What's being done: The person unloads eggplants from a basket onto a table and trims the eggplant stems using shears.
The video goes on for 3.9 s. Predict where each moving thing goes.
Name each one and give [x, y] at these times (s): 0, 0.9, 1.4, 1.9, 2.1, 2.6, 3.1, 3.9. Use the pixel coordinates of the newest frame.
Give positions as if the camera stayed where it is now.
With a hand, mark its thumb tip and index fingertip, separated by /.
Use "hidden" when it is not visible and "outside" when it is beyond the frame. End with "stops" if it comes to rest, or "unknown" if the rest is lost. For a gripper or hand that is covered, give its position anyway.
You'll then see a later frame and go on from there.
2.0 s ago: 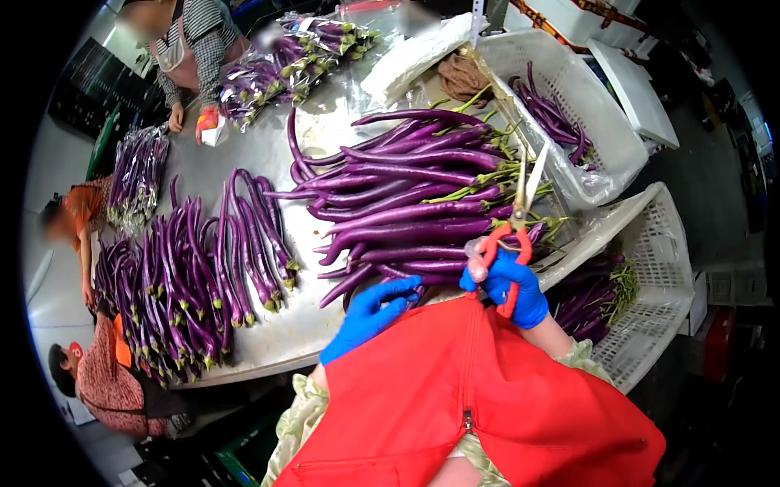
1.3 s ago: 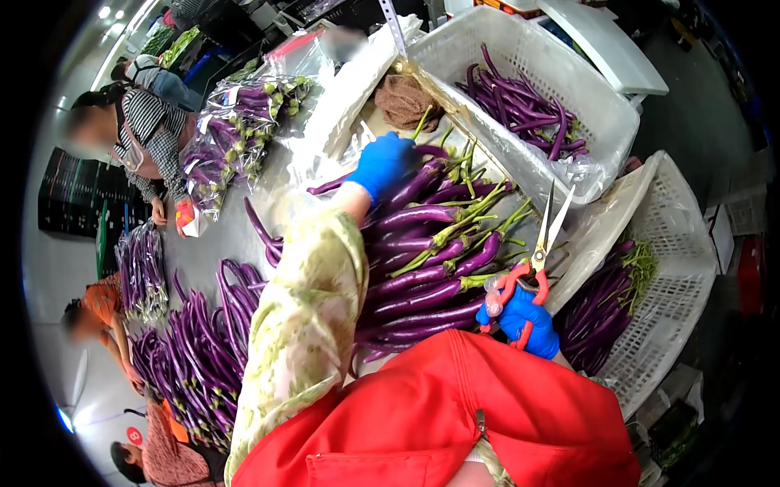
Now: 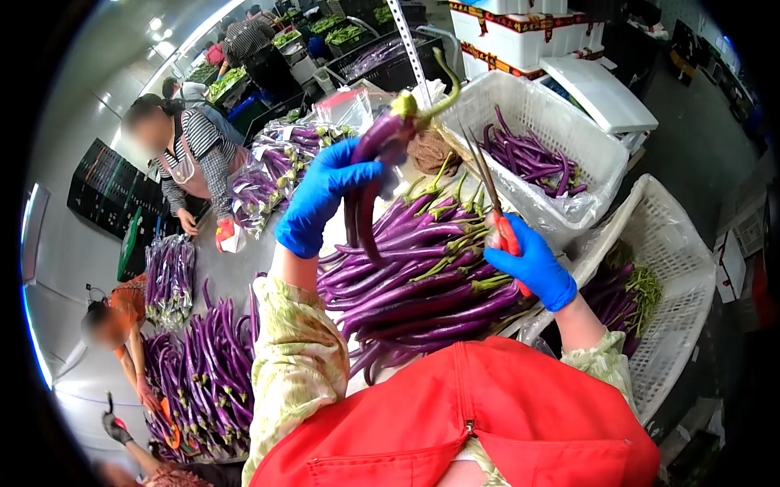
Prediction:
red-handled shears: [498, 217] [525, 253] [484, 252] [459, 262] [452, 271] [450, 279] [443, 280] [488, 251]
bunch of long purple eggplants: [370, 170] [268, 204] [278, 341] [270, 336] stops
left hand: [381, 168]/[386, 155] [256, 225]/[260, 197] [266, 347]/[266, 339] [289, 339]/[264, 341] [314, 336]/[284, 330] [312, 353]/[283, 348] [304, 349]/[285, 345] [304, 295]/[294, 284]
right hand: [488, 255]/[487, 222] [507, 283]/[505, 264] [474, 288]/[470, 273] [448, 304]/[444, 285] [436, 307]/[433, 288] [434, 310]/[432, 292] [434, 319]/[434, 301] [470, 290]/[467, 273]

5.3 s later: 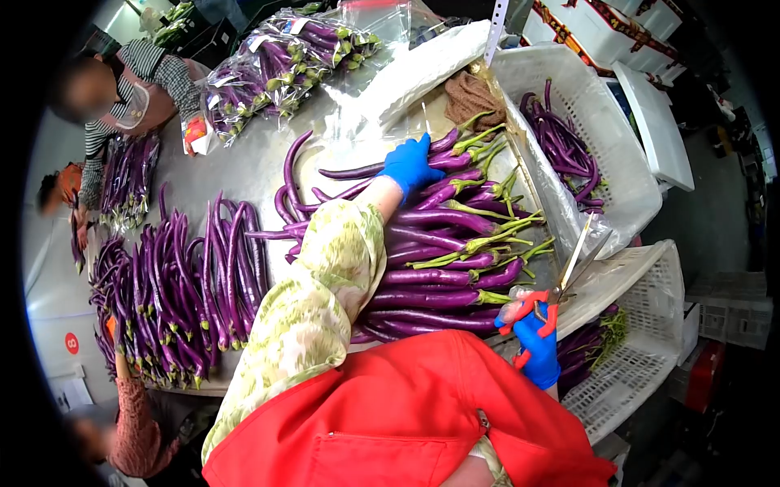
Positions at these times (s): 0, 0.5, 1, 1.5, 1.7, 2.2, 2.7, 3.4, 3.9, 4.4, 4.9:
red-handled shears: [558, 295] [546, 292] [545, 311] [560, 320] [544, 301] [521, 314] [519, 311] [514, 325] [508, 327] [501, 317] [509, 328]
bunch of long purple eggplants: [408, 166] [406, 171] [385, 162] [369, 189] [388, 249] [372, 278] [377, 273] [381, 266] [373, 267] [368, 276] [376, 286]
left hand: [441, 175]/[427, 144] [442, 164]/[433, 157] [438, 143]/[423, 114] [451, 178]/[471, 111] [444, 259]/[455, 208] [422, 292]/[429, 249] [434, 295]/[440, 249] [406, 261]/[430, 223] [401, 269]/[413, 226] [398, 285]/[414, 246] [398, 287]/[427, 251]
right hand: [516, 325]/[521, 298] [502, 302]/[505, 288] [508, 336]/[506, 309] [519, 346]/[540, 316] [517, 334]/[542, 300] [507, 348]/[520, 316] [509, 338]/[520, 316] [500, 365]/[506, 332] [493, 361]/[499, 334] [486, 351]/[488, 328] [491, 367]/[493, 340]

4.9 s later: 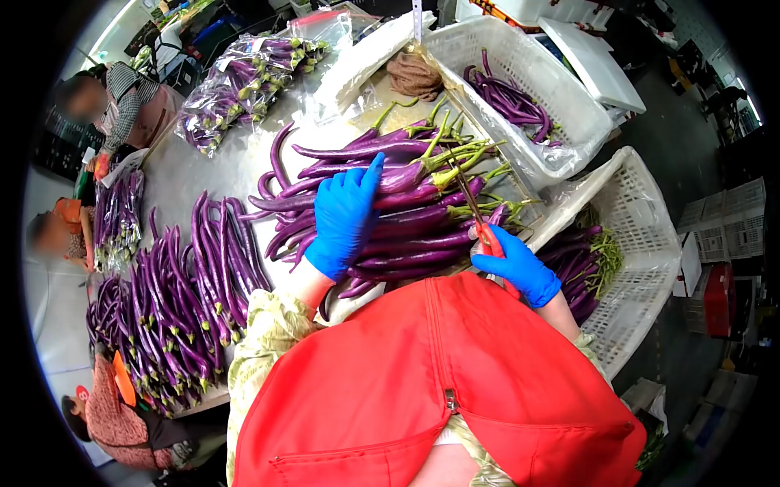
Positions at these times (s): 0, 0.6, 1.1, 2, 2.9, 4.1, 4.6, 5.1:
red-handled shears: [479, 219] [479, 226] [482, 215] [452, 210] [518, 203] [534, 186] [523, 190] [521, 213]
bunch of long purple eggplants: [347, 195] [352, 198] [342, 195] [209, 266] [209, 222] [209, 222] hidden hidden
bunch of long purple eggplants: hidden hidden hidden [324, 157] [341, 147] [384, 68] [390, 152] [392, 189]
left hand: [369, 202]/[382, 152] [373, 203]/[391, 167] [364, 200]/[375, 160] [218, 287]/[211, 291] [368, 140]/[354, 146] [405, 68]/[404, 58] [417, 165]/[417, 147] [426, 194]/[428, 178]
right hand: [475, 260]/[470, 239] [479, 262]/[473, 242] [470, 253]/[464, 234] [443, 257]/[434, 223] [493, 240]/[497, 215] [520, 214]/[533, 184] [511, 223]/[523, 188] [512, 248]/[519, 212]

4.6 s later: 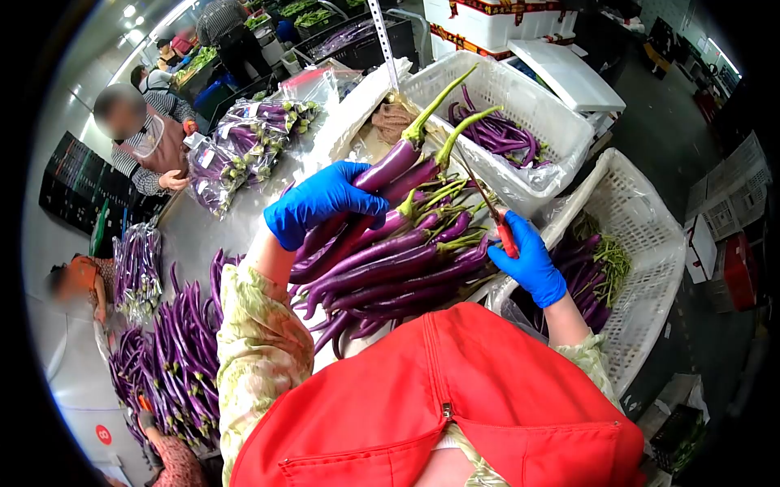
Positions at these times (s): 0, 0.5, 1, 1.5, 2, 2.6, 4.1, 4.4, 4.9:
red-handled shears: [497, 217] [502, 238] [484, 250] [485, 250] [497, 251] [477, 236] [460, 246] [469, 244] [471, 249]
bunch of long purple eggplants: [363, 205] [369, 234] [379, 253] [375, 256] [341, 273] [227, 317] [221, 316] stops
bunch of long purple eggplants: hidden hidden hidden hidden [345, 245] [345, 245] [326, 205] [333, 218] [345, 229]
left hand: [387, 212]/[389, 196] [400, 235]/[404, 221] [409, 258]/[416, 249] [400, 264]/[411, 253] [369, 283]/[375, 252] [241, 336]/[248, 325] [354, 192]/[355, 166] [363, 208]/[359, 192] [370, 230]/[372, 204]
right hand: [491, 249]/[498, 214] [497, 272]/[501, 237] [482, 284]/[479, 252] [485, 284]/[484, 256] [493, 272]/[491, 253] [463, 268]/[465, 242] [462, 282]/[460, 254] [464, 279]/[461, 256] [468, 284]/[469, 256]

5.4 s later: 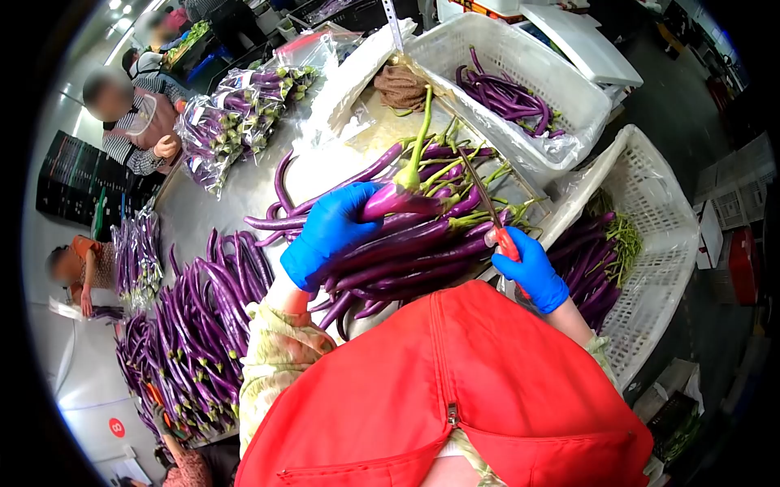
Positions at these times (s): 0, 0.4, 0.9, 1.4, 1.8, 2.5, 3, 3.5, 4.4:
red-handled shears: [497, 223] [482, 233] [503, 204] [464, 202] [494, 197] [488, 194] [479, 197] [506, 187] [525, 199]
bunch of long purple eggplants: [347, 214] [358, 233] [177, 247] [226, 320] [216, 318] [215, 327] [224, 311] stops
bunch of long purple eggplants: hidden hidden hidden hidden hidden hidden hidden [334, 195] [355, 191]
left hand: [380, 218]/[388, 192] [400, 248]/[408, 219] [164, 235]/[153, 234] [208, 327]/[210, 315] [216, 297]/[202, 299] [216, 311]/[201, 305] [240, 333]/[226, 324] [241, 273]/[218, 260] [372, 188]/[369, 177]
right hand: [493, 260]/[489, 237] [487, 271]/[478, 235] [489, 239]/[487, 209] [455, 245]/[451, 214] [477, 234]/[477, 204] [473, 230]/[471, 201] [466, 233]/[463, 204] [489, 225]/[489, 196] [503, 229]/[508, 206]

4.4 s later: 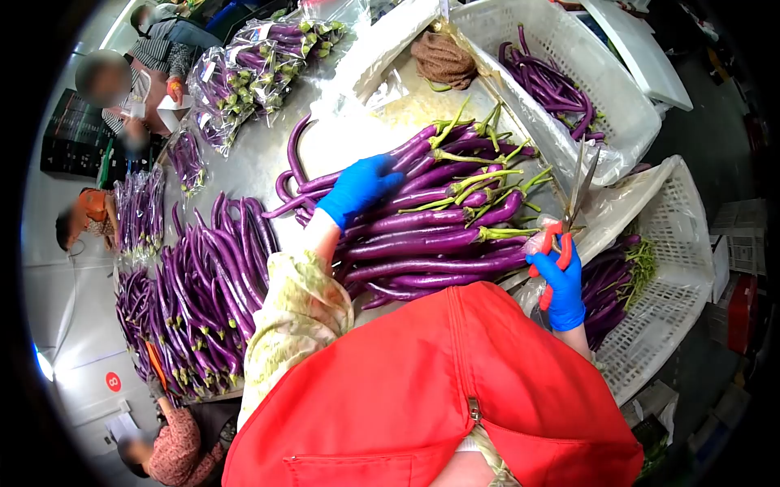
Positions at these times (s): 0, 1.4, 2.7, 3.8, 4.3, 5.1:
red-handled shears: [567, 226] [509, 219] [497, 230] [526, 233] [495, 224] [519, 234]
bunch of long purple eggplants: [378, 177] [339, 153] [372, 280] [160, 291] [233, 282] [246, 282]
left hand: [398, 177]/[396, 163] [355, 164]/[361, 134] [398, 293]/[407, 253] [136, 293]/[133, 268] [211, 307]/[209, 297] [260, 274]/[242, 262]
right hand: [538, 255]/[546, 227] [496, 271]/[505, 218] [490, 267]/[491, 230] [506, 275]/[507, 237] [479, 273]/[475, 238] [497, 272]/[500, 233]

